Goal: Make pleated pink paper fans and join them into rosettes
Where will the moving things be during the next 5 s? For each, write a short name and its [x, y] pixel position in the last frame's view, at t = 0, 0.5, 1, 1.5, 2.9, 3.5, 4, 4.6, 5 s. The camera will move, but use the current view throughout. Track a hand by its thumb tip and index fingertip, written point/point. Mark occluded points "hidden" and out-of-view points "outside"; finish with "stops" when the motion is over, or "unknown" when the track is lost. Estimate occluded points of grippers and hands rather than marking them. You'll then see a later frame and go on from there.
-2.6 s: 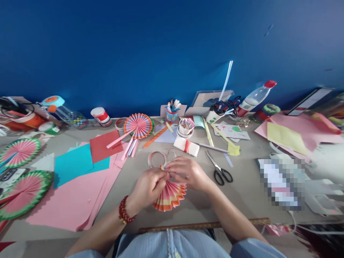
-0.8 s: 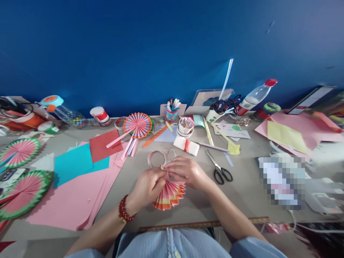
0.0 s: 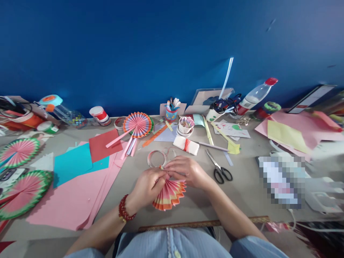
pleated pink paper fan with orange and yellow edge: [169, 190] [170, 189] [168, 189] [170, 189] [169, 183] stops
right hand: [169, 174]/[164, 173] [169, 174]/[164, 173] [169, 176]/[164, 171] [169, 173]/[165, 169] [172, 173]/[171, 175] stops

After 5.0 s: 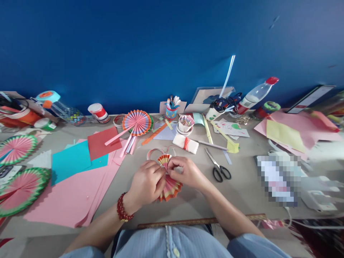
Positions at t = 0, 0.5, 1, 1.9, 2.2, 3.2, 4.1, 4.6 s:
pleated pink paper fan with orange and yellow edge: [168, 181] [168, 180] [165, 180] [165, 175] [166, 176] [163, 174] [163, 168] [160, 168]
left hand: [163, 175]/[165, 178] [163, 175]/[165, 178] [161, 169]/[164, 175] [161, 169]/[163, 170] [163, 168]/[161, 173] [160, 165]/[159, 168] [161, 163]/[162, 163] [163, 166]/[164, 161]
right hand: [173, 172]/[171, 174] [173, 172]/[173, 174] [184, 166]/[186, 167] [185, 169]/[179, 169] [185, 168]/[178, 168] [183, 166]/[180, 168] [178, 165]/[173, 166] [174, 167]/[172, 170]

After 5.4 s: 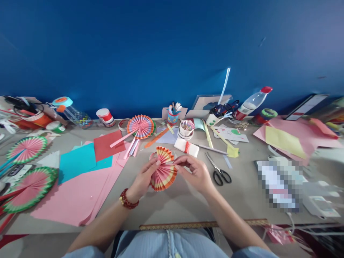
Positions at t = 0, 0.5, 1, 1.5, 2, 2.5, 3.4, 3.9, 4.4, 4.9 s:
pleated pink paper fan with orange and yellow edge: [163, 170] [164, 171] [164, 173] [165, 175] [166, 175] [166, 175] [170, 176] stops
left hand: [159, 161]/[161, 158] [162, 163]/[165, 162] [164, 165]/[166, 167] [165, 167]/[165, 171] [166, 168]/[166, 171] [165, 166]/[167, 169] [168, 172]/[174, 170] [170, 173]/[173, 172] [169, 173]/[170, 173] [168, 172]/[167, 176]
right hand: [177, 166]/[175, 164] [179, 164]/[178, 166] [179, 165]/[179, 168] [180, 165]/[180, 169] [181, 166]/[179, 168] [182, 167]/[181, 170] [185, 172]/[182, 173] [182, 174]/[179, 173] [181, 172]/[180, 176] [180, 171]/[179, 176]

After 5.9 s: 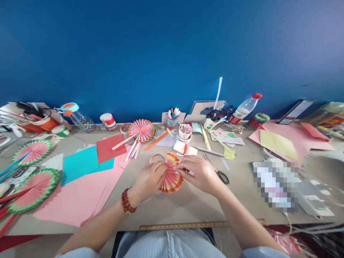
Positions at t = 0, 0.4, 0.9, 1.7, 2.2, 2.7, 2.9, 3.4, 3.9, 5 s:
pleated pink paper fan with orange and yellow edge: [171, 174] [168, 179] [161, 170] [160, 167] [160, 168] [158, 171] [159, 172] [165, 174] [165, 178] [143, 158]
left hand: [166, 172]/[170, 172] [162, 175]/[164, 170] [150, 159]/[153, 160] [158, 164]/[160, 159] [159, 166]/[160, 160] [161, 168]/[165, 164] [161, 167]/[165, 167] [167, 173]/[174, 177] [170, 175]/[176, 178] [145, 159]/[150, 155]
right hand: [180, 169]/[177, 172] [182, 174]/[176, 175] [178, 167]/[175, 168] [175, 170]/[176, 158] [170, 172]/[170, 152] [170, 178]/[166, 159] [162, 183]/[164, 158] [169, 168]/[169, 155] [174, 164]/[176, 151] [162, 172]/[159, 172]

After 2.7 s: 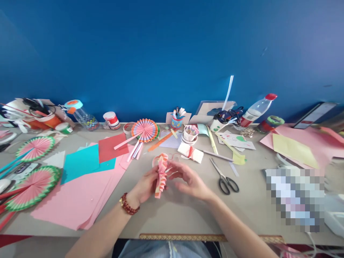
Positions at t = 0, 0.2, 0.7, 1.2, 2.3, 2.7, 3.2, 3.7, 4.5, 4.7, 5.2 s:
pleated pink paper fan with orange and yellow edge: [161, 175] [162, 176] [168, 179] [169, 183] [145, 160] [157, 165] [159, 163] [156, 159] [155, 159] [153, 158] [138, 155]
thin roll of double-sided tape: [159, 161] [159, 161] [159, 161] [159, 161] [160, 166] [169, 175] [166, 164] [165, 161] [162, 161] [162, 160] [148, 154]
short strip of white tape: hidden hidden hidden hidden hidden hidden hidden hidden [170, 169] [169, 169] [182, 158]
left hand: [165, 171]/[168, 167] [165, 170]/[168, 171] [171, 177]/[178, 182] [174, 180]/[180, 184] [147, 161]/[153, 156] [160, 176]/[164, 175] [163, 172]/[165, 172] [160, 168]/[161, 168] [160, 168]/[161, 170] [159, 167]/[160, 170] [146, 158]/[147, 161]
right hand: [174, 183]/[170, 162] [165, 188]/[168, 161] [173, 172]/[173, 157] [179, 168]/[181, 154] [165, 176]/[161, 175] [181, 172]/[178, 173] [173, 170]/[175, 170] [181, 168]/[183, 170] [176, 171]/[176, 172] [176, 171]/[176, 174] [193, 164]/[191, 166]

